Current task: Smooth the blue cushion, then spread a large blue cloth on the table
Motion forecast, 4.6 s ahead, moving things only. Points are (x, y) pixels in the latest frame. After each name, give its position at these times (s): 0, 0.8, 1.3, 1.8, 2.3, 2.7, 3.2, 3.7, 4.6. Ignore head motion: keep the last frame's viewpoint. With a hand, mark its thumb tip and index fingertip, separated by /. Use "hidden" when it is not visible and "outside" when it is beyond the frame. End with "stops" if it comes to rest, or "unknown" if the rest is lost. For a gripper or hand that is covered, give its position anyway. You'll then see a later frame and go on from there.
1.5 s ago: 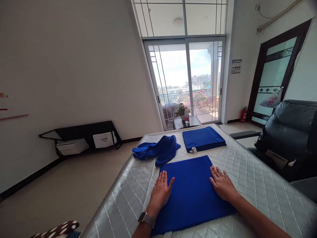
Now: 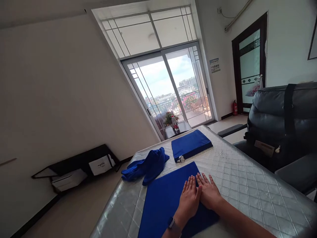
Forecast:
left hand: (201, 190)/(198, 177) (153, 210)/(149, 198) (151, 209)/(146, 199) (149, 211)/(145, 200) (158, 209)/(154, 195) (200, 201)/(198, 184) (167, 216)/(162, 202) (157, 229)/(154, 212) (147, 233)/(152, 219)
right hand: (198, 192)/(196, 177) (194, 187)/(194, 175) (195, 188)/(195, 176) (197, 199)/(196, 186) (199, 202)/(198, 187) stops

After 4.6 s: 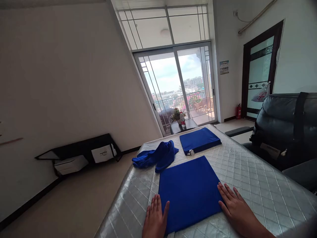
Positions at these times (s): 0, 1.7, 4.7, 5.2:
left hand: (163, 213)/(166, 202) (161, 237)/(163, 229) unknown

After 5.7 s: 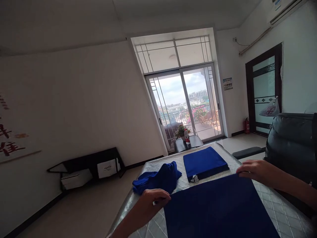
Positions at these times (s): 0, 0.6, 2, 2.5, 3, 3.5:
folded square blue cloth: (218, 212) (198, 147) (203, 159) stops
left hand: (168, 201)/(170, 203) (184, 158)/(186, 157) (191, 173)/(193, 171) (196, 176)/(196, 170) (184, 177)/(182, 172) (165, 169)/(166, 168)
right hand: (240, 174)/(238, 173) (216, 144)/(214, 144) (218, 162)/(217, 161) (215, 167)/(212, 162) stops

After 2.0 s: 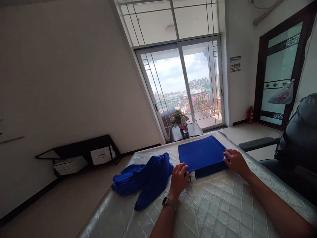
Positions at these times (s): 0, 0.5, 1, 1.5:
large blue cloth: (153, 177) (153, 177) (153, 177) (154, 169)
left hand: (187, 171)/(190, 168) (194, 175)/(195, 166) (178, 176)/(175, 169) (152, 166)/(153, 164)
right hand: (225, 157)/(222, 155) (220, 163)/(216, 157) stops

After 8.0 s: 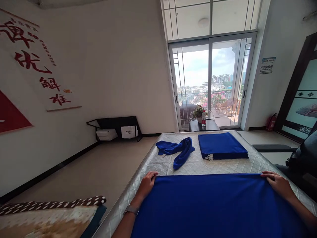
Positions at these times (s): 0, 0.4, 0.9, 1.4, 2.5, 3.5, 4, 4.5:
left hand: (157, 175)/(159, 175) (155, 178)/(158, 178) (154, 175)/(158, 176) (154, 177)/(158, 177) (162, 184)/(164, 176) (167, 185)/(168, 175) (165, 185)/(166, 176) (164, 183)/(164, 174)
right hand: (266, 177)/(263, 180) (267, 179)/(265, 179) (273, 180)/(268, 181) (269, 178)/(264, 179) (190, 189)/(189, 179) (184, 195)/(183, 182) (243, 186)/(240, 175) (254, 185)/(252, 175)

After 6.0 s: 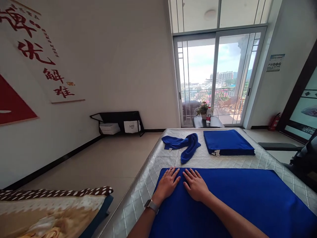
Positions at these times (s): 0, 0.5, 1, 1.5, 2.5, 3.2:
left hand: (180, 179)/(180, 170) (180, 179)/(180, 170) (179, 179)/(180, 170) (178, 177)/(178, 168) (173, 176)/(173, 168) unknown
right hand: (184, 183)/(182, 172) (198, 184)/(196, 173) (255, 182)/(254, 172) (266, 181)/(266, 172) (185, 187)/(183, 176) (180, 184)/(179, 172)

